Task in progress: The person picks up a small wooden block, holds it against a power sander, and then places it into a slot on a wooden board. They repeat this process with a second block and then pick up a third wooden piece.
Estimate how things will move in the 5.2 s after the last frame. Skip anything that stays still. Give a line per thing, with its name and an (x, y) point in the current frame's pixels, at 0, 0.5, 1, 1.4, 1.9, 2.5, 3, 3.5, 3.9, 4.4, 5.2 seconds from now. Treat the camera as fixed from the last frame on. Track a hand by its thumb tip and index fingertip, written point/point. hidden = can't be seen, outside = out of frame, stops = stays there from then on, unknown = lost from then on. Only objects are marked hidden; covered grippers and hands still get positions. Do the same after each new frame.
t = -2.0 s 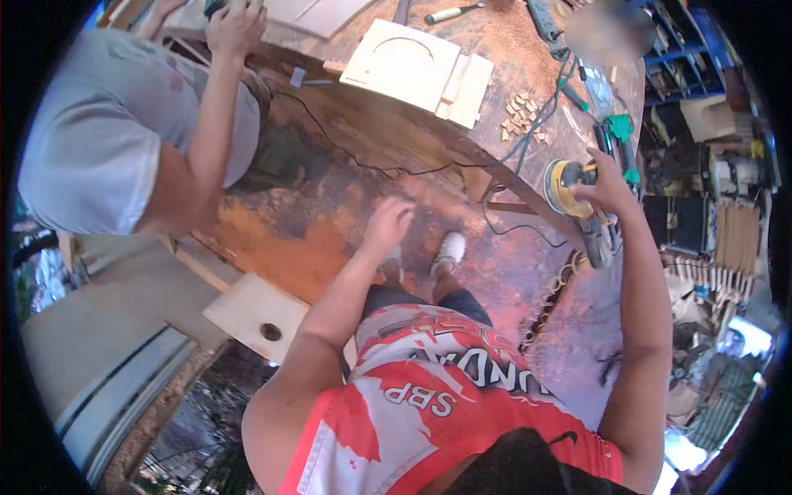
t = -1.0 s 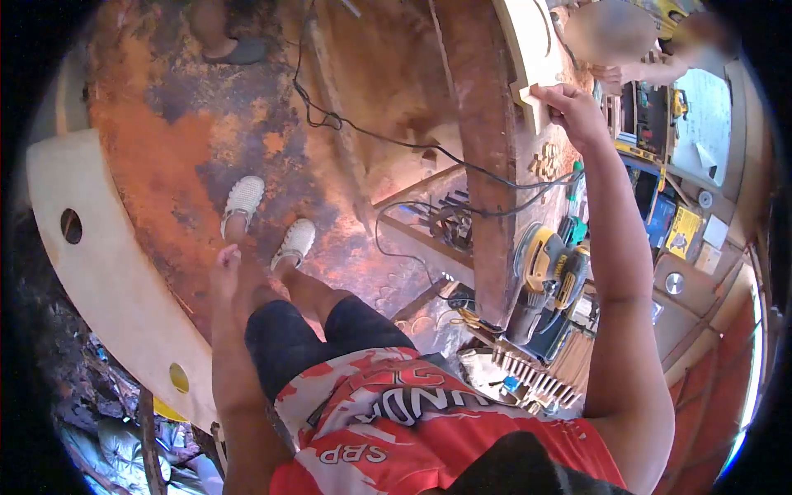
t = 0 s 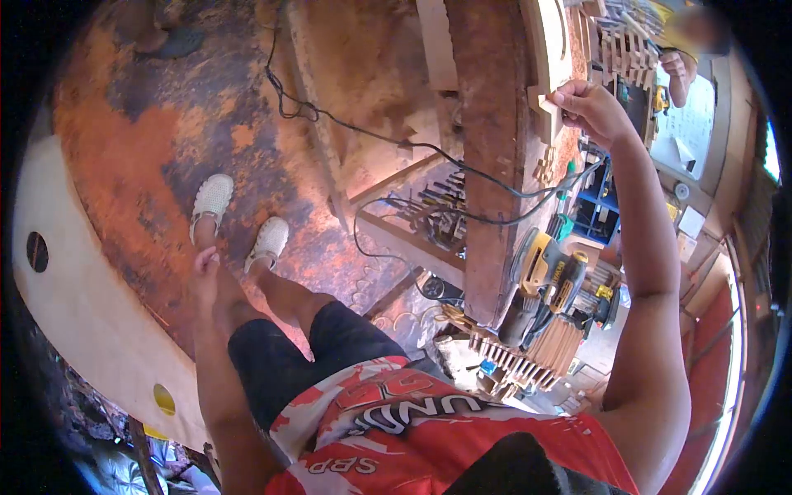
yellow and black orbital sander: (551, 272) (551, 272) (551, 272) (551, 272) (551, 272) (551, 272) (553, 267) (601, 289) (629, 303) (640, 314) (641, 312)
small wooden block: (546, 100) (551, 97) (552, 96) (551, 96) (549, 100) (638, 304) (619, 267) (611, 220) (636, 240) (643, 263) (644, 265)
left hand: (214, 253)/(212, 244) (222, 260)/(220, 253) (230, 253)/(229, 245) (269, 253)/(269, 246) (278, 230)/(279, 217) (654, 326)/(660, 312) (633, 283)/(631, 276) (630, 230)/(628, 223) (651, 253)/(651, 245) (654, 276)/(657, 273) (654, 276)/(659, 275)
right hand: (554, 89)/(555, 96) (564, 88)/(558, 96) (558, 92)/(559, 95) (558, 90)/(555, 96) (582, 104)/(567, 102) (659, 321)/(651, 319) (569, 284)/(588, 258) (616, 310)/(626, 296) (634, 327)/(652, 318) (638, 339)/(662, 335) (639, 335)/(663, 332)

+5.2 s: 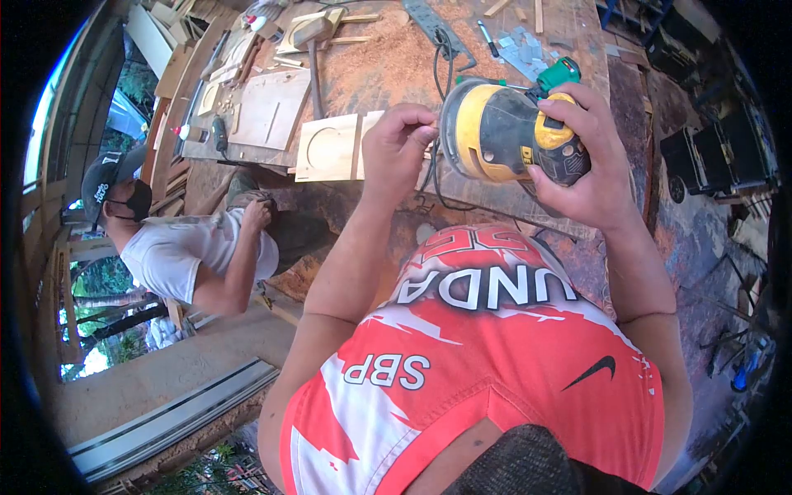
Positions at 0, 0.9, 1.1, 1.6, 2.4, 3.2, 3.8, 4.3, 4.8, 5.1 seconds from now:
yellow and black orbital sander: (512, 134) (506, 138) (508, 139) (512, 148) (509, 145) (501, 147) stops
small wooden block: (438, 125) (430, 134) (431, 139) (432, 141) (428, 144) (427, 149) (428, 145) (427, 138) (424, 137) (413, 139)
left hand: (432, 128)/(431, 117) (429, 136)/(428, 126) (434, 142)/(433, 131) (428, 142)/(426, 132) (422, 144)/(420, 136) (427, 150)/(427, 141) (425, 148)/(423, 138) (424, 140)/(420, 131) (423, 140)/(419, 131) (410, 140)/(405, 132)
right hand: (543, 162)/(546, 103) (537, 170)/(539, 109) (539, 172)/(544, 112) (542, 178)/(547, 120) (536, 174)/(537, 116) (530, 178)/(532, 118) (531, 176)/(536, 117) (532, 170)/(536, 108) (528, 168)/(528, 107) (525, 170)/(527, 110)

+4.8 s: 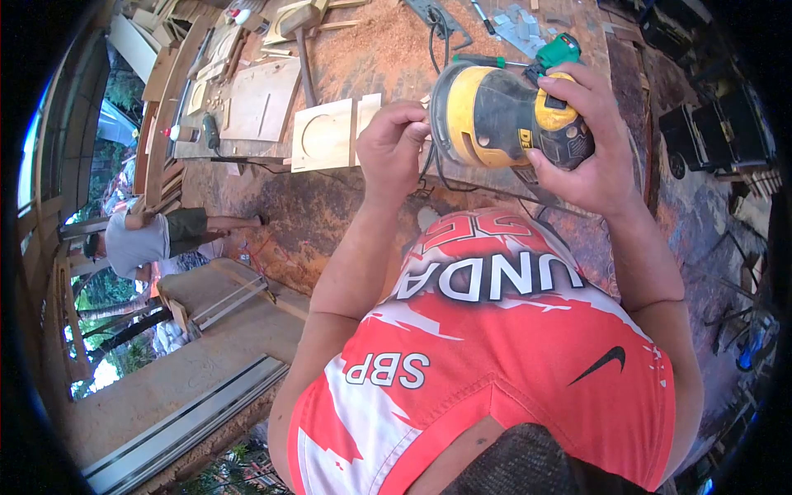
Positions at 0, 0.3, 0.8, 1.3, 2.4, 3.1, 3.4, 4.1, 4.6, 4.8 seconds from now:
yellow and black orbital sander: (507, 118) (507, 122) (508, 124) (508, 126) (513, 125) (500, 140) (503, 141) (499, 140) (494, 143) (491, 143)
small wooden block: (428, 118) (415, 120) (420, 129) (421, 119) (408, 113) (417, 116) (419, 116) (417, 120) (414, 122) (412, 125)
left hand: (427, 120)/(423, 111) (413, 121)/(407, 113) (422, 126)/(421, 119) (418, 123)/(414, 114) (407, 116)/(408, 107) (413, 118)/(407, 105) (415, 120)/(410, 108) (414, 121)/(407, 110) (410, 123)/(403, 112) (410, 126)/(403, 116)

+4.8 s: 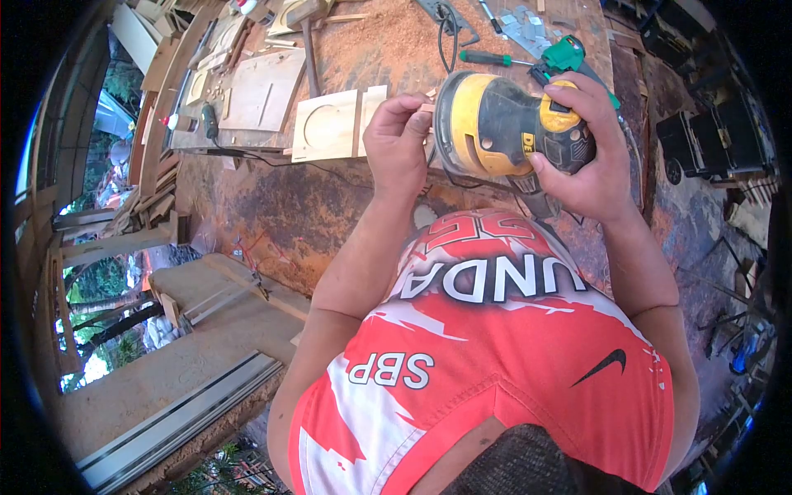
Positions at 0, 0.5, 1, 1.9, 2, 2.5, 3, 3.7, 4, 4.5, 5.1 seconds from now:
yellow and black orbital sander: (511, 125) (512, 125) (514, 126) (520, 123) (520, 130) (509, 142) (511, 151) (496, 139) (509, 143) stops
small wooden block: (428, 108) (424, 108) (429, 110) (408, 104) (396, 110) (345, 129) (348, 134) (351, 141) stops
left hand: (426, 109)/(419, 98) (421, 108)/(415, 99) (427, 111)/(420, 100) (405, 107)/(402, 97) (393, 110)/(390, 103) (343, 133)/(339, 123) (368, 125)/(384, 97) (347, 139)/(378, 110) (359, 135)/(387, 113) (353, 138)/(376, 105) (352, 141)/(373, 110)
right hand: (543, 151)/(551, 88) (542, 153)/(554, 90) (544, 152)/(556, 91) (545, 142)/(558, 86) (543, 140)/(549, 90) (512, 140)/(495, 90) (509, 151)/(494, 101) (493, 132)/(474, 93) (505, 137)/(487, 99) (509, 141)/(495, 103) (507, 142)/(493, 103)

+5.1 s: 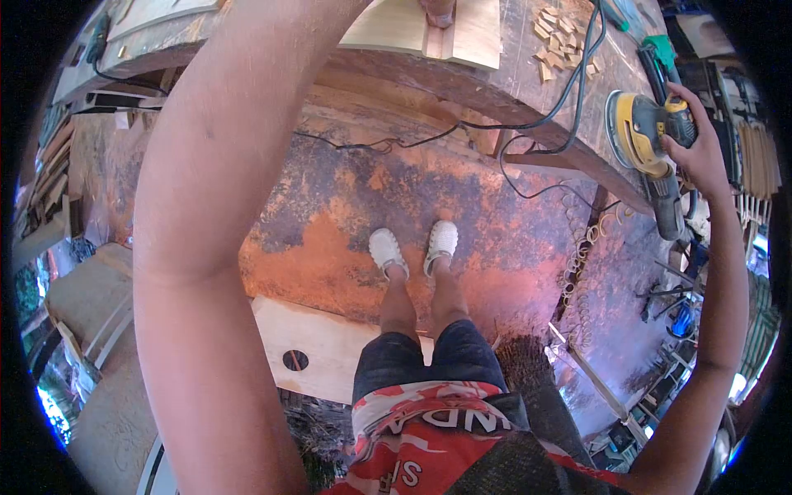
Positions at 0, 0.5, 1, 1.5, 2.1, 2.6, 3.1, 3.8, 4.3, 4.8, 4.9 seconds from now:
yellow and black orbital sander: (650, 132) (650, 130) (659, 130) (660, 130) (656, 129) (709, 160) (752, 157) stops
small wooden block: (439, 25) (439, 25) (446, 23) (446, 21) (446, 19) (489, 49) (464, 218) outside hidden hidden hidden
small wooden block: (544, 73) (544, 73) (544, 73) (544, 73) (544, 73) (544, 73) (563, 46) hidden hidden hidden hidden
left hand: (434, 21)/outside (436, 20)/outside (437, 7)/outside outside (439, 8)/outside (498, 47)/(516, 35) (482, 224)/(477, 194) outside unknown
right hand: (672, 137)/(671, 84) (670, 134)/(671, 83) (673, 137)/(674, 86) (673, 137)/(676, 86) (674, 136)/(674, 86) (674, 140)/(681, 91) (553, 80)/(549, 73) unknown

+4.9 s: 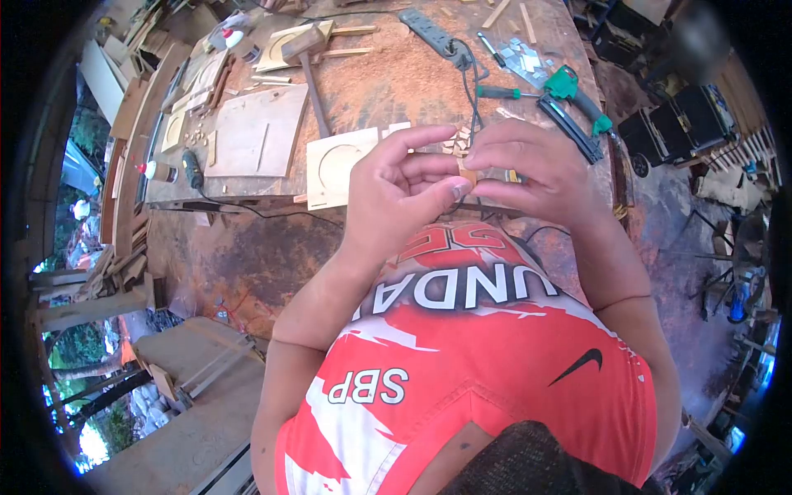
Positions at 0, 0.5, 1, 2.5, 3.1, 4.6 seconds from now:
small wooden block: (467, 179) (450, 178) (446, 176) (448, 180) (450, 205) (433, 149)
small wooden block: (467, 168) (445, 165) (440, 160) (441, 166) (442, 190) (438, 142)
left hand: (461, 181)/(446, 128) (440, 179)/(426, 120) (435, 178)/(417, 115) (422, 184)/(426, 165) (419, 190)/(427, 185) (434, 161)/(420, 132)
right hand: (482, 190)/(472, 159) (463, 184)/(447, 155) (457, 178)/(443, 151) (453, 179)/(450, 156) (459, 201)/(455, 178) (444, 153)/(446, 137)

